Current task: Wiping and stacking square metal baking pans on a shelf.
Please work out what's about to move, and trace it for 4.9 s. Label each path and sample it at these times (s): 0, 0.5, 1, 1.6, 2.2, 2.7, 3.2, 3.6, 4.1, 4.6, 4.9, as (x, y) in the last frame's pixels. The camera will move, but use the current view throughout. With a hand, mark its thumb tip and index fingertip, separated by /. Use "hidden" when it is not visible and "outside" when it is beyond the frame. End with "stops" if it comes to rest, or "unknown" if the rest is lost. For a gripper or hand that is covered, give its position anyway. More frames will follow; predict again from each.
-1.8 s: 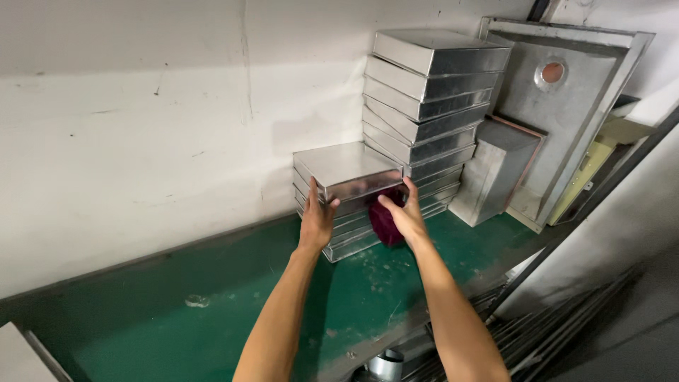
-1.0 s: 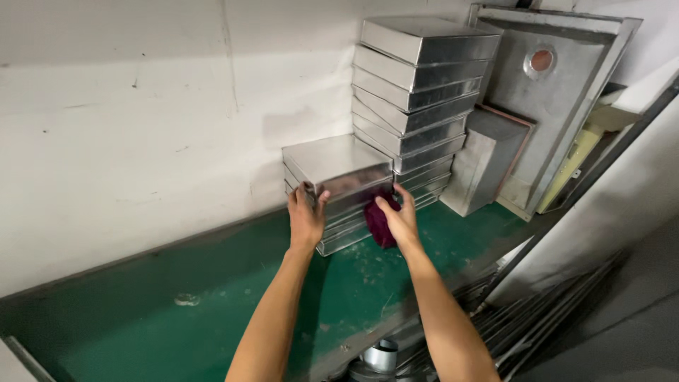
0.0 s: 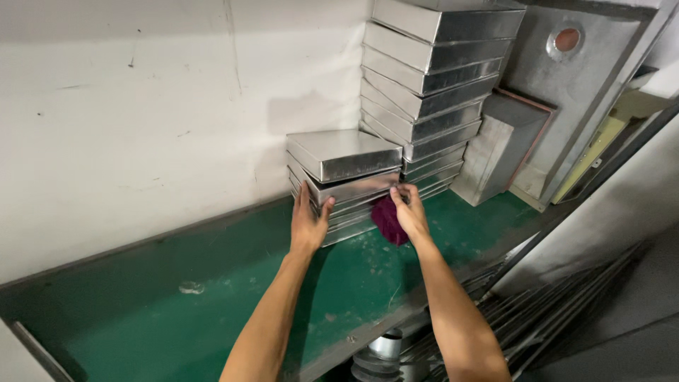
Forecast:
maroon cloth: (388, 219) (391, 216) (391, 218) (391, 219) (400, 229) (404, 223) (396, 225) (390, 236) (383, 241) stops
stack of square metal baking pans: (348, 207) (347, 206) (349, 206) (350, 209) (348, 215) (347, 216) (348, 215) (344, 220) stops
left hand: (335, 205)/(304, 187) (329, 211)/(308, 182) (330, 209)/(309, 183) (327, 211)/(308, 197) (318, 212)/(307, 199) (321, 215)/(304, 201) (318, 215)/(301, 197) (317, 220)/(303, 205) (308, 222)/(292, 205) (305, 219)/(296, 203) (299, 220)/(294, 205)
right hand: (392, 190)/(399, 188) (392, 188)/(398, 184) (394, 188)/(396, 188) (395, 191)/(401, 188) (391, 203)/(395, 205) (390, 197)/(398, 196) (394, 203)/(400, 191) (390, 206)/(389, 207) (385, 212)/(386, 210) stops

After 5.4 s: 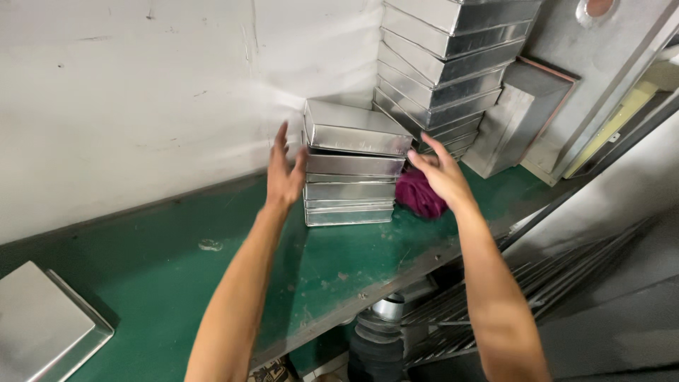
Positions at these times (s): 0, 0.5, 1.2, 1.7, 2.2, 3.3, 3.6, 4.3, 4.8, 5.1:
maroon cloth: (419, 194) (406, 177) (401, 184) (402, 175) (406, 161) (405, 178) (414, 180) (412, 188) (417, 211) (406, 210)
left hand: (307, 153)/(286, 129) (317, 135)/(314, 126) (319, 142)/(308, 139) (310, 135)/(306, 138) (333, 203)/(301, 146) (338, 164)/(311, 147) (334, 165)/(308, 151) (338, 168)/(302, 144) (317, 165)/(299, 161) (321, 174)/(309, 176)
right hand: (410, 161)/(424, 144) (406, 146)/(403, 134) (399, 142)/(404, 156) (401, 137)/(410, 153) (415, 134)/(413, 143) (411, 134)/(413, 155) (411, 134)/(416, 158) (405, 145)/(418, 144) (399, 186)/(412, 191) (396, 175)/(384, 190)

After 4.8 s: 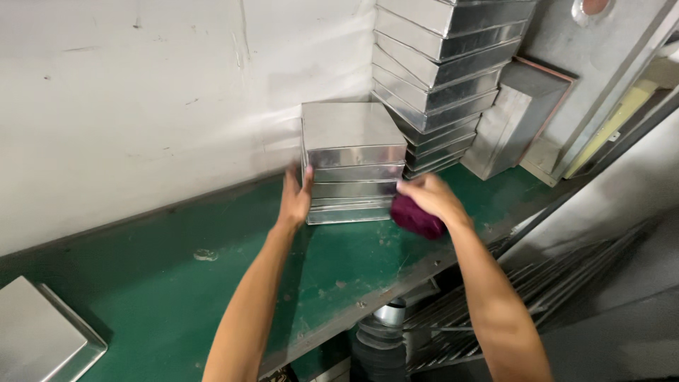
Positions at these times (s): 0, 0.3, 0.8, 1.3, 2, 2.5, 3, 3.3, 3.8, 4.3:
maroon cloth: (415, 215) (404, 214) (396, 197) (395, 193) (401, 203) (413, 200) (408, 208) (392, 222) (396, 212) (376, 219)
stack of square metal baking pans: (353, 192) (353, 193) (355, 193) (354, 191) (356, 195) (357, 193) (354, 194) (357, 190) (359, 185) (351, 173)
left hand: (312, 170)/(295, 167) (317, 179)/(306, 182) (333, 175)/(307, 152) (331, 178)/(305, 159) (342, 190)/(315, 169) (343, 196)/(293, 165) (343, 212)/(315, 190) (342, 226)/(318, 187) (350, 219)/(322, 186) (339, 270)/(337, 240)
right hand: (395, 190)/(410, 194) (393, 179)/(381, 195) (393, 183)/(403, 148) (392, 170)/(409, 142) (396, 171)/(409, 168) (405, 174)/(420, 157) (391, 179)/(397, 192) (373, 196)/(398, 186) (383, 187)/(401, 179) (383, 190)/(388, 198)

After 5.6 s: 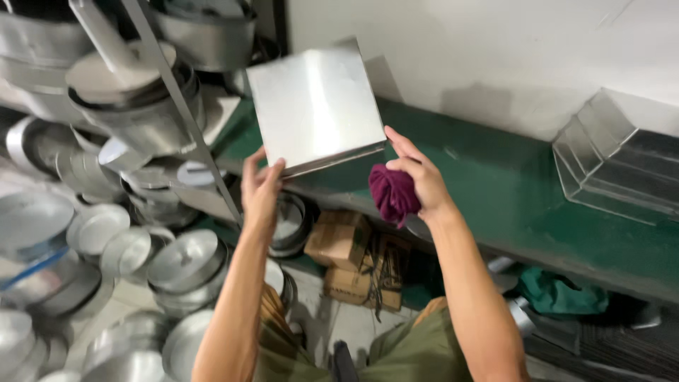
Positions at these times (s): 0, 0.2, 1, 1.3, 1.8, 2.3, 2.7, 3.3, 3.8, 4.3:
maroon cloth: (394, 193) (379, 258) (384, 308) (395, 313) (388, 309) (396, 285) (361, 262) (357, 280) (368, 282) (348, 284)
square metal baking pan: (316, 109) (275, 163) (307, 266) (331, 251) (319, 250) (360, 266) (356, 285) (351, 288) (354, 290) (370, 289)
left hand: (281, 169)/(268, 157) (252, 247)/(217, 218) (311, 307)/(289, 285) (333, 288)/(322, 256) (318, 280)/(301, 259) (303, 287)/(323, 286) (323, 296)/(332, 307) (329, 293)/(336, 303) (312, 285)/(321, 291) (310, 284)/(320, 304)
right hand: (390, 169)/(387, 133) (371, 247)/(361, 198) (390, 292)/(385, 286) (401, 299)/(397, 293) (400, 298)/(393, 290) (409, 291)/(408, 266) (364, 288)/(353, 273) (352, 288)/(355, 274) (363, 281)/(370, 277) (315, 302)/(311, 285)

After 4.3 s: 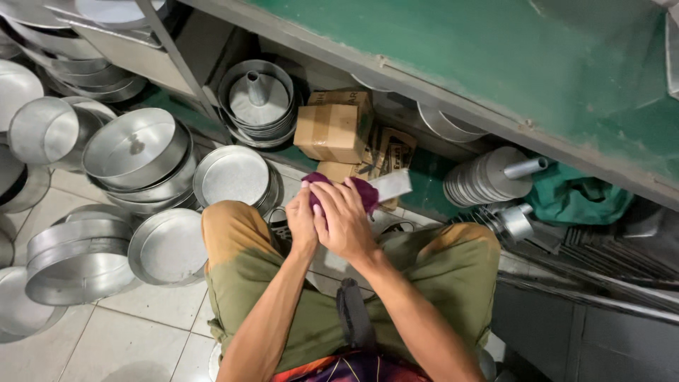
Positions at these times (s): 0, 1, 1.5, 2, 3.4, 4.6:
maroon cloth: (359, 192) (405, 182) (378, 173) (398, 183) (401, 183) (397, 206)
square metal baking pan: (371, 191) (349, 201) (345, 197) (344, 202) (347, 202) (351, 198)
left hand: (306, 188)/(319, 212) (308, 187)/(309, 217) (298, 186)/(298, 215) (301, 189)/(302, 216) (313, 188)/(311, 215) (296, 184)/(290, 211)
right hand: (316, 213)/(310, 192) (363, 189)/(365, 164) (380, 183)/(381, 160) (354, 189)/(350, 167) (365, 192)/(358, 177) (407, 189)/(392, 175)

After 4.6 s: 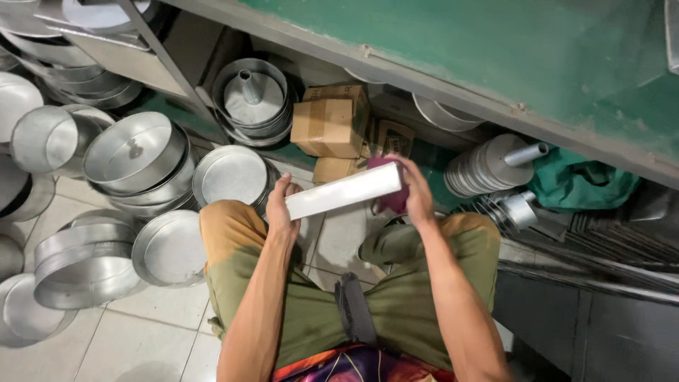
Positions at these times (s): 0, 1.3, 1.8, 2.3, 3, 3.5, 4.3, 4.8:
maroon cloth: (392, 196) (379, 171) (390, 163) (361, 170) (375, 167) (382, 165) (402, 198) (389, 188)
square metal baking pan: (345, 190) (353, 193) (352, 192) (342, 194) (344, 192) (342, 195) (345, 192) (361, 198)
left hand: (289, 178)/(285, 206) (325, 196)/(322, 211) (315, 193)/(305, 213) (274, 186)/(306, 210) (287, 186)/(309, 209) (285, 186)/(293, 211) (285, 182)/(284, 209) (329, 200)/(339, 186)
right hand: (401, 180)/(386, 165) (378, 182)/(384, 186) (390, 178)/(395, 179) (354, 190)/(357, 192) (373, 182)/(378, 183) (380, 180)/(384, 180) (408, 180)/(394, 168) (382, 187)/(389, 186)

